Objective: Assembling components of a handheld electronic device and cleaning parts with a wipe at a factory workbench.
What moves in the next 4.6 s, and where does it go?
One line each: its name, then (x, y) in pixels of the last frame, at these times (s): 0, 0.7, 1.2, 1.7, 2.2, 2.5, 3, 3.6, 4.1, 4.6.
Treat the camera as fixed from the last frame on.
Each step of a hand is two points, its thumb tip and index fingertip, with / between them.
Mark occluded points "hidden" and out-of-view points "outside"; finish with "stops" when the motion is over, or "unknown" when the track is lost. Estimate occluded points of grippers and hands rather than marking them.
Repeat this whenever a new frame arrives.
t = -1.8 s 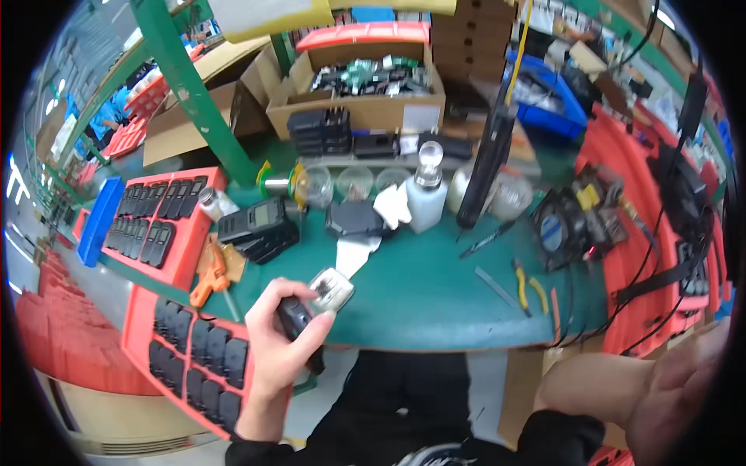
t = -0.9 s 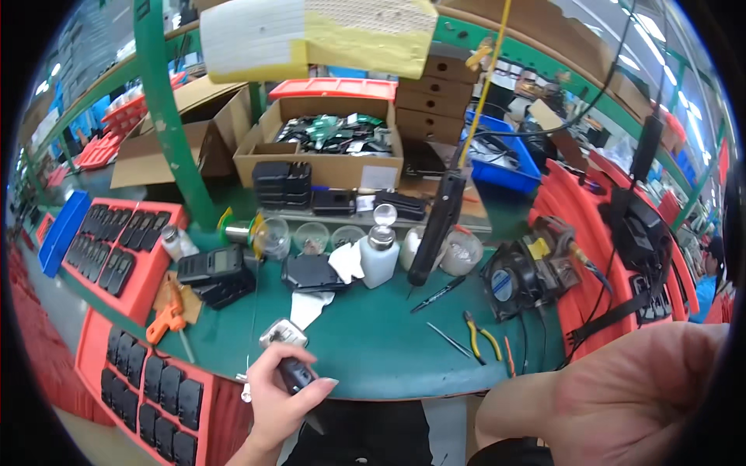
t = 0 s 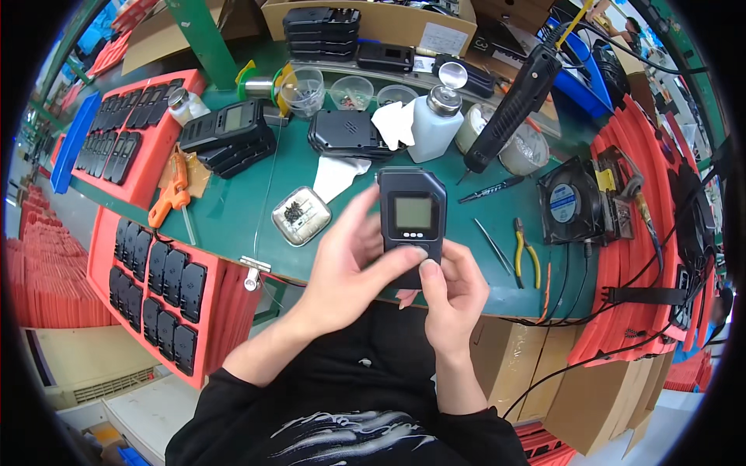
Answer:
black handheld device with screen: (411, 226) (371, 231) (398, 246) (391, 246) (346, 251) (354, 250) (352, 231) (363, 217) (383, 210) (424, 236)
green test battery pack with red wires: hidden hidden hidden hidden (411, 323) (402, 260) (433, 246) (382, 259) (388, 260) hidden
left hand: (409, 233)/(394, 181) (405, 262)/(394, 207) (412, 287)/(414, 225) (410, 285)/(407, 228) (393, 296)/(394, 238) (404, 283)/(396, 242) (400, 258)/(395, 214) (310, 241)/(395, 200) (381, 220)/(396, 190) (402, 225)/(409, 195)
right hand: (428, 259)/(424, 237) (425, 339)/(426, 328) (453, 292)/(450, 292) (474, 291)/(474, 284) (447, 331)/(433, 325) (421, 302)/(412, 298) (418, 268)/(438, 241) (381, 277)/(390, 253) (386, 274)/(390, 247) (429, 247)/(425, 213)

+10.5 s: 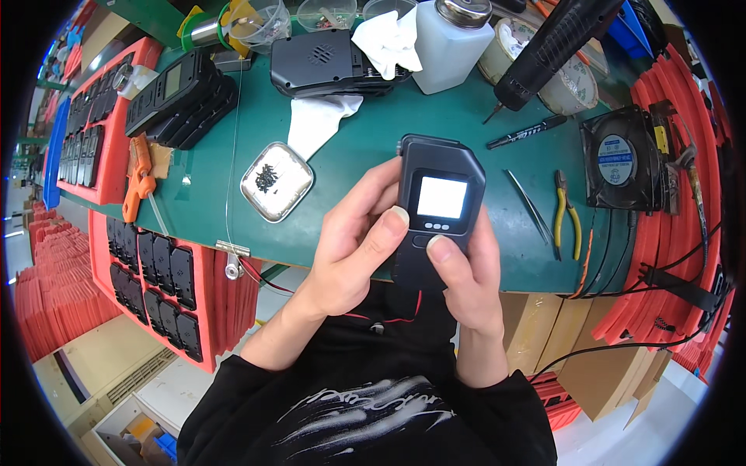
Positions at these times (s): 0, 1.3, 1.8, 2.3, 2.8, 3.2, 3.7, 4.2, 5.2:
black handheld device with screen: (436, 211) (367, 265) (425, 225) (434, 222) stops
black electric screwdriver: (557, 47) (557, 47) (557, 47) (580, 42) (651, 256) (636, 237) (632, 250) (628, 255) (612, 324)
left hand: (401, 221)/(411, 157) (425, 350)/(400, 228) (421, 259)/(403, 189) (419, 256)/(423, 191) (417, 254)/(424, 193) unknown
right hand: (431, 242)/(435, 178) (452, 356)/(470, 322) (515, 307)/(520, 295) (564, 32)/(584, 22) (717, 315)/(693, 168) (709, 296)/(664, 151) (618, 201)/(633, 154) (605, 182)/(625, 153) (668, 371)/(699, 283)

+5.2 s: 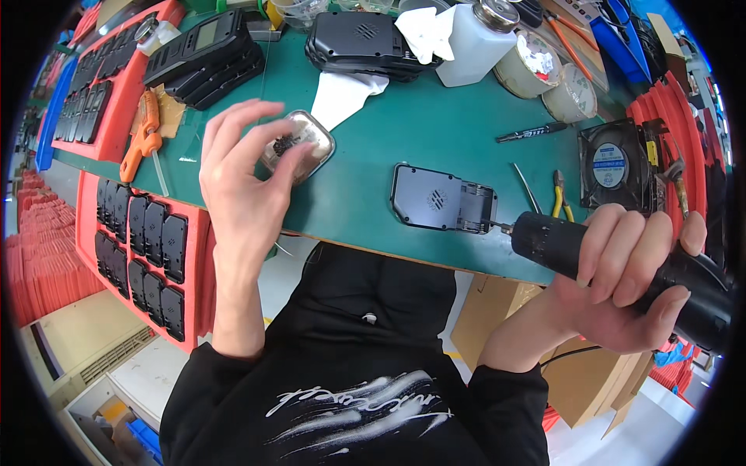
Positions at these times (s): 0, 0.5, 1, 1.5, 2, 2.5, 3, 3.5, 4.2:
black handheld device with screen: (443, 200) (444, 201) (444, 201) (444, 201) (460, 204) (460, 204) (442, 201) stops
black electric screwdriver: (624, 268) (623, 257) (620, 247) (622, 258) (619, 278) (602, 186) (589, 151) (590, 167) (594, 260)
left hand: (304, 150)/(291, 129) (425, 234)/(435, 169) unknown
right hand: (675, 314)/(690, 237) (635, 267)/(653, 204) (628, 243)/(639, 190) (604, 214)/(631, 201) (669, 298)/(690, 223) (612, 158)/(619, 102) (532, 103)/(559, 71) (538, 90)/(562, 90) (648, 255)/(662, 162)

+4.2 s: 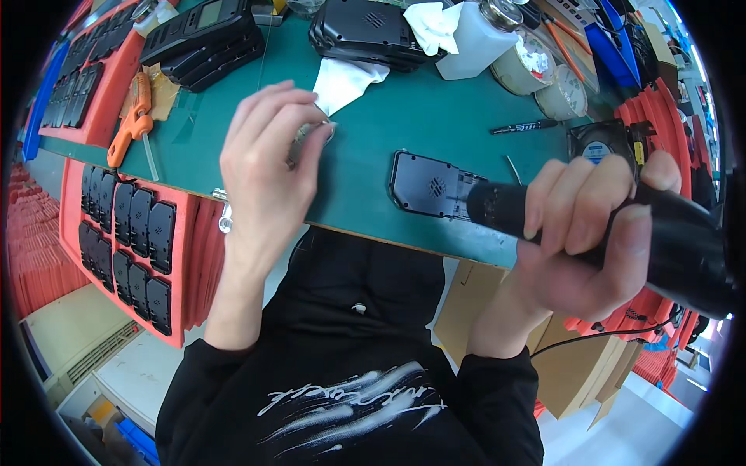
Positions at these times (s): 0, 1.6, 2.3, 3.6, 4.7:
black electric screwdriver: (606, 233) (576, 246) (591, 264) (560, 153) (557, 128)
left hand: (334, 138)/(332, 121) (424, 222)/(448, 165) (421, 228)/(433, 192) (355, 187)/(355, 157) (417, 217)/(413, 180)
right hand: (644, 237)/(656, 158) (528, 183)/(575, 169) (634, 242)/(649, 183) (582, 125)/(588, 60) (507, 70)/(533, 45)

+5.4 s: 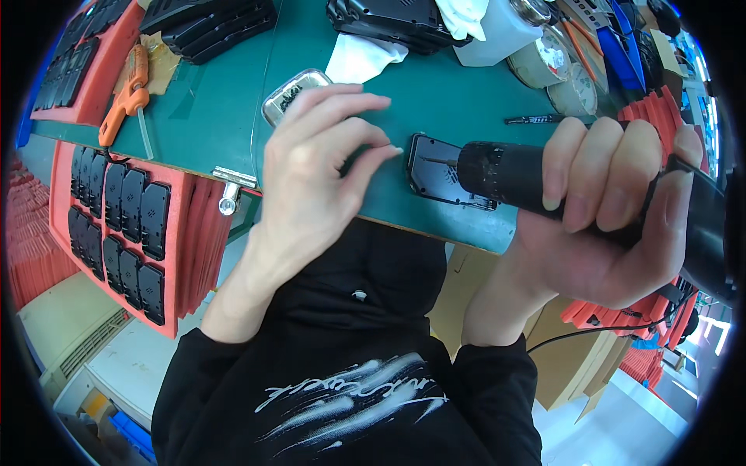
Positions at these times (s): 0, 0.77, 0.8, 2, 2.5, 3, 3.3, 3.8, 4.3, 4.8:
black handheld device with screen: (445, 172) (452, 164) (454, 163) (453, 168) (456, 173) (457, 174) (458, 176) (458, 173) (451, 161) (445, 141)
black electric screwdriver: (606, 198) (595, 218) (594, 217) (632, 244) (610, 77) (571, 78) stops
left hand: (385, 154)/(383, 142) (416, 190)/(434, 134) (422, 196)/(444, 139) (410, 192)/(415, 177) (410, 187)/(440, 130) (417, 204)/(453, 142) (418, 207)/(455, 145) (419, 201)/(459, 134) (468, 205)/(429, 109) (462, 211)/(434, 122)
right hand: (682, 218)/(693, 137) (605, 196)/(620, 113) (599, 189)/(615, 109) (662, 249)/(695, 159) (595, 63)/(616, 59) (335, 274)/(331, 246) (292, 312)/(279, 281) (419, 291)/(430, 267) (458, 219)/(475, 196) (455, 220)/(462, 199)

